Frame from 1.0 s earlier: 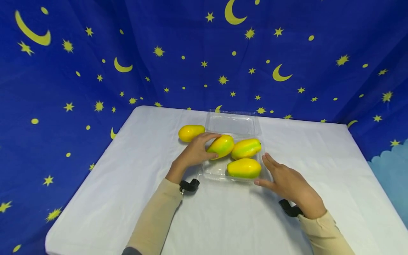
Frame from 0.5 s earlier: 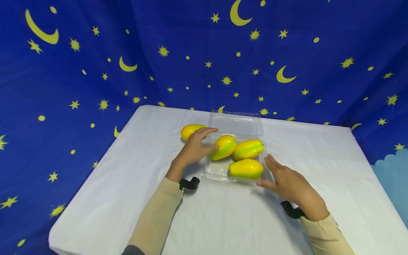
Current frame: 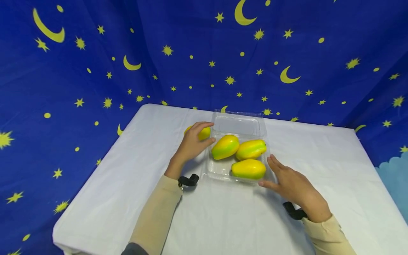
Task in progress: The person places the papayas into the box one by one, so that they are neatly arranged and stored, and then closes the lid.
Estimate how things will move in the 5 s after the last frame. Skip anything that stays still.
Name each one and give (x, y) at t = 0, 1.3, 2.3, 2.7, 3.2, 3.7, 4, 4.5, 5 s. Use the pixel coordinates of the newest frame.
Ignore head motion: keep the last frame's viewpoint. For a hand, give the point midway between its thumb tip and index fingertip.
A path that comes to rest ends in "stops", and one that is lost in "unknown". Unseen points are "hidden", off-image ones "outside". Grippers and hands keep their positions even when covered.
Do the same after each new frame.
left hand: (213, 131) (199, 129) (197, 131) (197, 131) (196, 132) (196, 132) (195, 132) (195, 132) (191, 129)

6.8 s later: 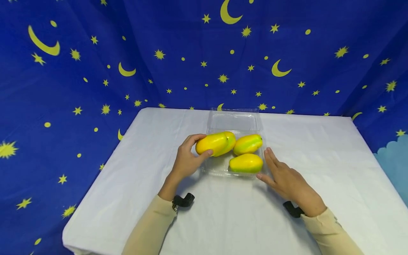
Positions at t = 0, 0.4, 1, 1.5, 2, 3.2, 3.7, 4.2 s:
yellow papaya: (212, 144) (215, 147) (220, 153) (220, 156) (220, 157) stops
left hand: (208, 144) (210, 147) (216, 152) (217, 155) (216, 157) (213, 154) (210, 141) (206, 130)
right hand: (260, 164) (260, 164) (260, 164) (260, 164) (259, 164) (257, 163) (262, 150) (266, 136)

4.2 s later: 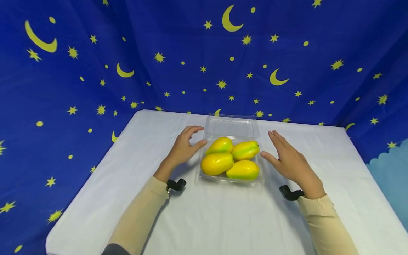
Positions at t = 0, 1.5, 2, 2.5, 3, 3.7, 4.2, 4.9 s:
clear plastic box with hinged lid: (231, 146) (231, 146) (231, 146) (232, 143) (232, 142) (232, 145) (232, 149) (232, 154)
left hand: (204, 134) (207, 136) (207, 136) (207, 131) (204, 125) (201, 122) (200, 127) (198, 137)
right hand: (264, 143) (260, 146) (259, 145) (261, 138) (265, 133) (268, 131) (267, 137) (271, 145)

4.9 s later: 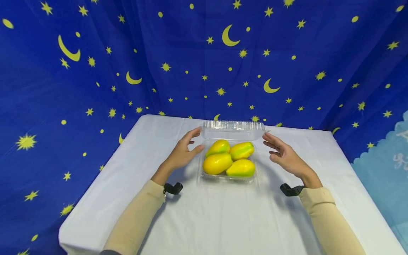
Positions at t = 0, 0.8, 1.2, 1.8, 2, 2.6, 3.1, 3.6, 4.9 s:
left hand: (201, 137) (199, 146) (201, 150) (200, 156) (200, 157) (201, 161) stops
right hand: (265, 143) (263, 153) (264, 155) (263, 162) (262, 164) (260, 166) stops

